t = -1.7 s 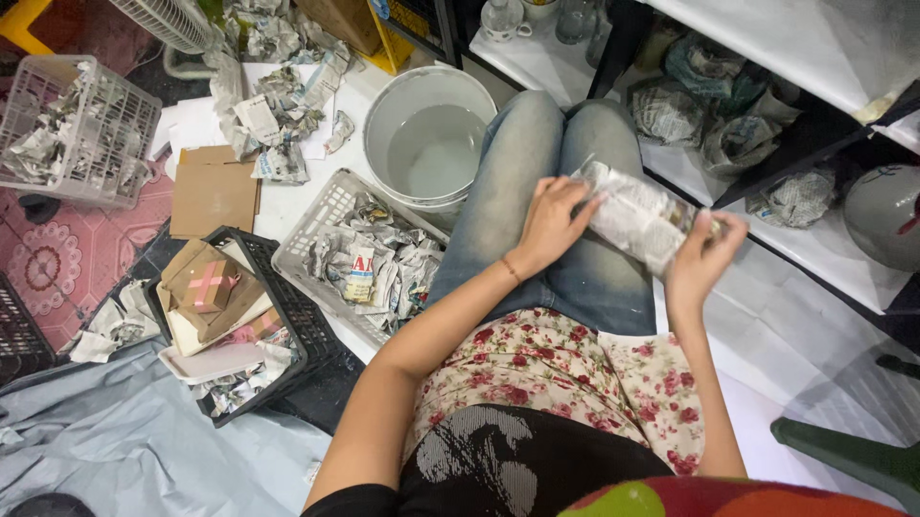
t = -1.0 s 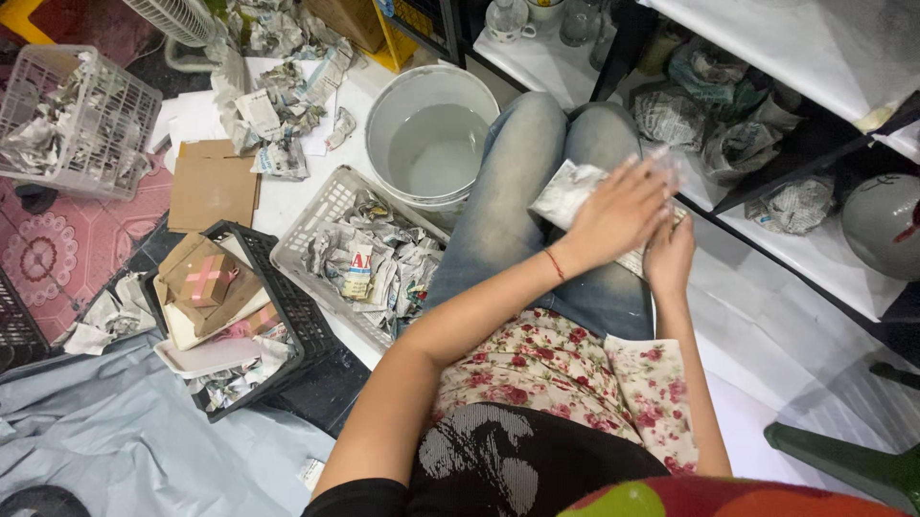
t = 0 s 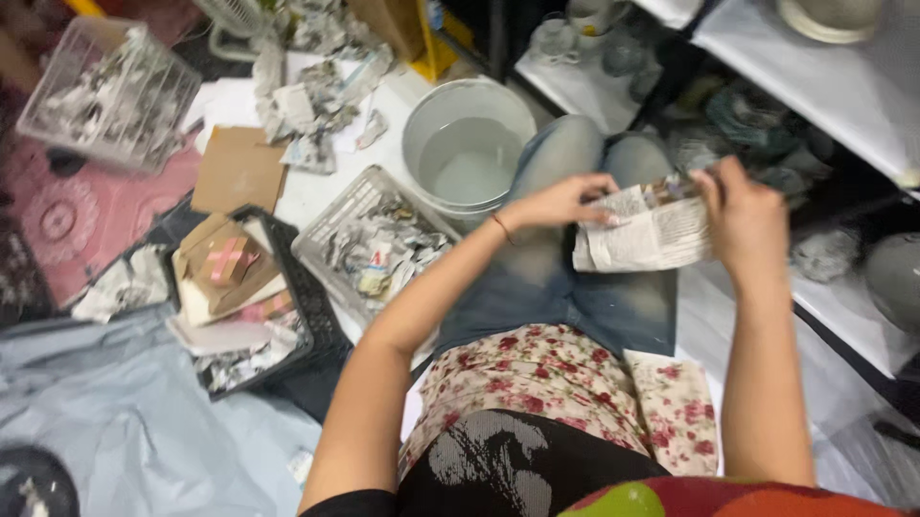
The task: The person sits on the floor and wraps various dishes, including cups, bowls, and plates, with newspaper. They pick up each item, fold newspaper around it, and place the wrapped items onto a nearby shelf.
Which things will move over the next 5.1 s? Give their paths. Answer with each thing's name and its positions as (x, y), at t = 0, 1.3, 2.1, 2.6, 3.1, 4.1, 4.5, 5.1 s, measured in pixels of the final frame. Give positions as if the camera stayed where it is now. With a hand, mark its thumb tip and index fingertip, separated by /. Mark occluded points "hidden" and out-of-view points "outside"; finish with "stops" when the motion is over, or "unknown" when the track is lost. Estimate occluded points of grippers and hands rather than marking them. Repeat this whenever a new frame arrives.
small newspaper piece with a brown photo: (643, 230) (405, 256) stops
large newspaper sheet with blue edges: hidden hidden hidden hidden outside (777, 275) (747, 268) (750, 252)
tall clear glass: hidden hidden hidden hidden hidden (818, 287) (754, 280) (752, 273)
left hand: (612, 219)/(619, 198) (428, 205)/(424, 184) outside outside outside (738, 308)/(766, 245) (698, 295)/(717, 238) (701, 294)/(729, 236)
right hand: (693, 177)/(711, 183) (434, 212)/(425, 188) outside unknown

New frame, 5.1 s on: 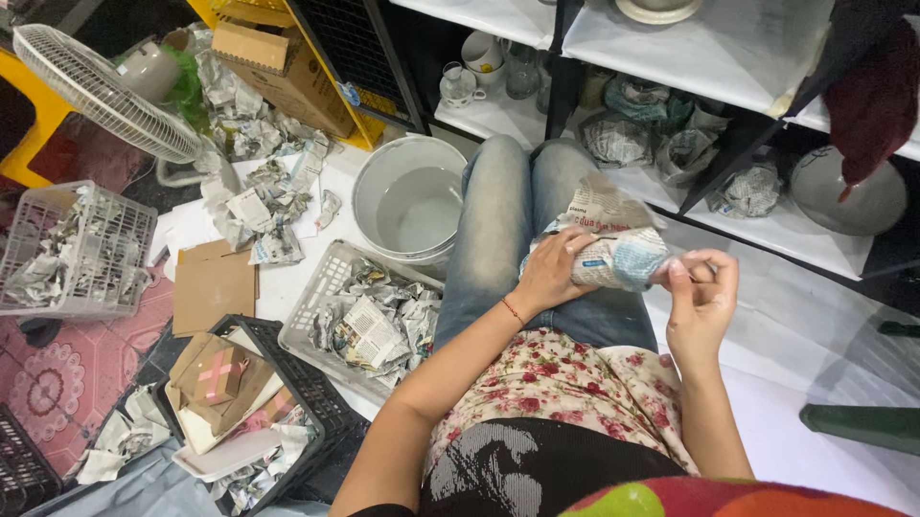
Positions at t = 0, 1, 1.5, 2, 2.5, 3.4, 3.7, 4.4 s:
large newspaper sheet with blue edges: (611, 241) (639, 255) (574, 229) (493, 190) (491, 179) (509, 182) (492, 181) (514, 108)
tall clear glass: (611, 260) (619, 277) (659, 213) (505, 83) (509, 87) (539, 89) (527, 82) (527, 82)
left hand: (597, 285)/(591, 234) (591, 283)/(600, 256) (538, 266)/(537, 246) (494, 158)/(462, 127) (487, 136)/(482, 103) (502, 113)/(507, 89) (477, 103)/(477, 90) (447, 114)/(388, 73)
right hand: (675, 266)/(690, 257) (658, 272)/(663, 265) (694, 196)/(682, 187) (538, 72)/(523, 55) (525, 81)/(528, 68) (550, 69)/(551, 81) (522, 128)/(524, 123) (562, 141)/(569, 125)

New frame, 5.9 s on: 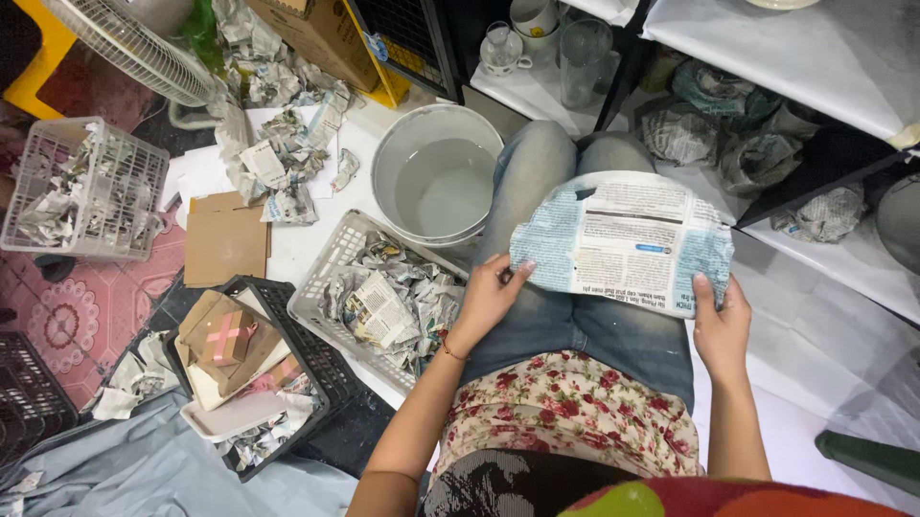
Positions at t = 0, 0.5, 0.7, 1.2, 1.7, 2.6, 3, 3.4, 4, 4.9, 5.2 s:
large newspaper sheet with blue edges: (625, 244) (612, 247) (611, 246) (633, 235) (632, 250) (676, 261) (670, 259) (614, 269) (488, 298) (389, 310) (395, 322)
left hand: (531, 267)/(524, 266) (594, 301)/(624, 266) (608, 283)/(629, 253) (594, 258)/(615, 262) (595, 273)/(619, 271) (646, 306)/(641, 245) (637, 310)/(640, 291) (595, 287)/(599, 262) (478, 259)/(458, 254) (363, 291)/(366, 287) (364, 309)/(368, 305)
right hand: (697, 278)/(692, 275) (674, 287)/(695, 268) (652, 311)/(668, 267) (734, 290)/(667, 259) (640, 264)/(627, 248) (699, 260)/(680, 251) (683, 281)/(692, 230) (614, 299)/(629, 257) (516, 280)/(517, 270) (367, 286)/(386, 283) (387, 308)/(396, 298)

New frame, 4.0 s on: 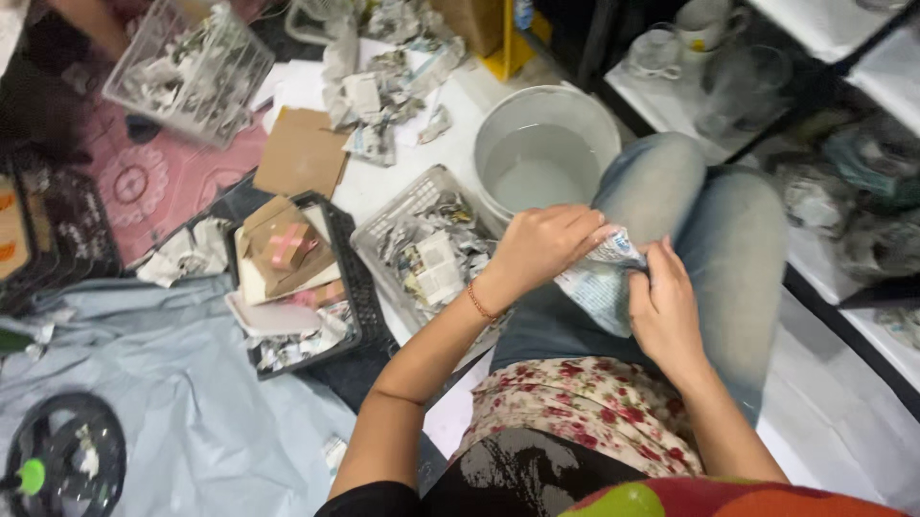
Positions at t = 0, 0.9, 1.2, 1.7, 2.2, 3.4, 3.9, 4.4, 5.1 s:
large newspaper sheet with blue edges: (604, 276) (464, 261) (456, 275) (436, 233) (429, 241) stops
crumpled newspaper piece with a teal patch: hidden hidden hidden hidden hidden outside outside outside (915, 376)
left hand: (618, 234)/(596, 223) (443, 235)/(445, 232) (428, 254)/(432, 251) (440, 246)/(427, 228) (465, 230)/(452, 197) (873, 341)/(898, 319) outside outside (902, 328)/(917, 364)
right hand: (634, 268)/(636, 259) (452, 231)/(468, 234) (455, 259)/(464, 253) (464, 248)/(456, 229) (467, 240)/(463, 212) outside outside outside (847, 394)/(881, 399)

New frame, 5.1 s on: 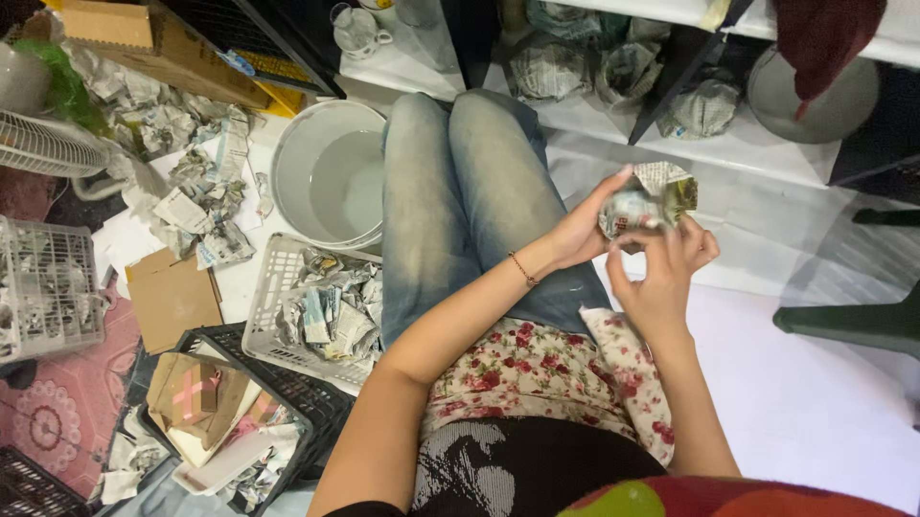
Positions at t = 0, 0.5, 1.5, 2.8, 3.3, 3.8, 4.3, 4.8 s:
crumpled newspaper piece with a teal patch: (647, 204) (595, 187) (523, 206) (519, 213) (450, 177) (503, 74) (544, 6) outside
small white dish: (643, 213) (579, 207) (511, 228) (499, 251) (530, 166) outside outside outside
left hand: (621, 170)/(656, 186) (554, 170)/(594, 160) (516, 210)/(530, 199) (495, 211)/(491, 217) (447, 157)/(431, 142) (540, 30)/(540, 9) outside outside
right hand: (611, 252)/(629, 241) (556, 247)/(619, 191) (531, 243)/(546, 208) (553, 221)/(547, 207) (579, 154)/(579, 160) outside/(601, 2) outside outside

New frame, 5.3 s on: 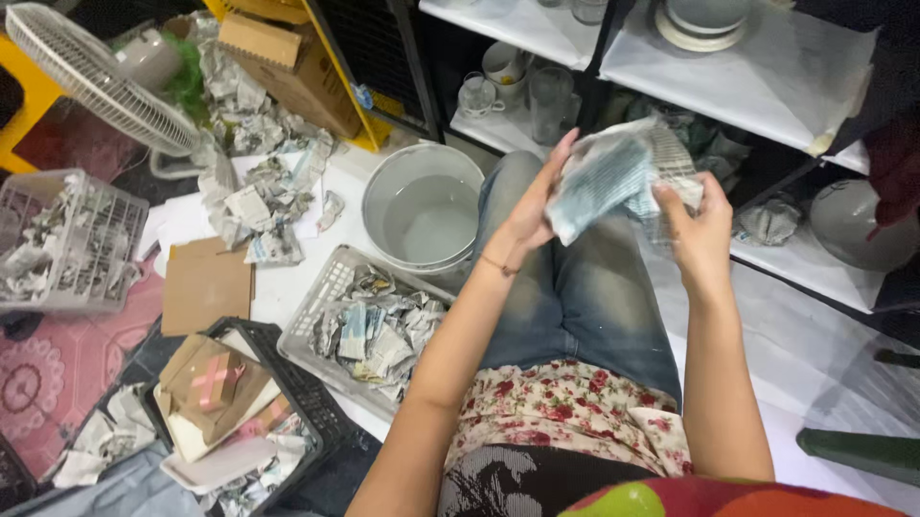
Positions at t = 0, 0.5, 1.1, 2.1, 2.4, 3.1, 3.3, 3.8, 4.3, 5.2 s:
crumpled newspaper piece with a teal patch: (618, 180) (602, 240) (595, 272) (591, 267) (597, 231) (600, 268) (602, 265) (598, 255) (601, 231) (540, 232)
left hand: (564, 153)/(586, 132) (565, 235)/(571, 202) (539, 228)/(543, 231) (546, 239)/(550, 207) (557, 245)/(558, 229) (555, 228)/(572, 225) (562, 242)/(580, 224) (540, 235)/(552, 233) (550, 242)/(561, 200) (469, 235)/(499, 201)
right hand: (656, 185)/(663, 181) (637, 243)/(637, 221) (653, 256)/(657, 261) (650, 248)/(642, 239) (635, 261)/(640, 233) (660, 266)/(653, 274) (655, 257)/(644, 256) (654, 250)/(643, 252) (661, 239)/(642, 240) (588, 260)/(579, 241)

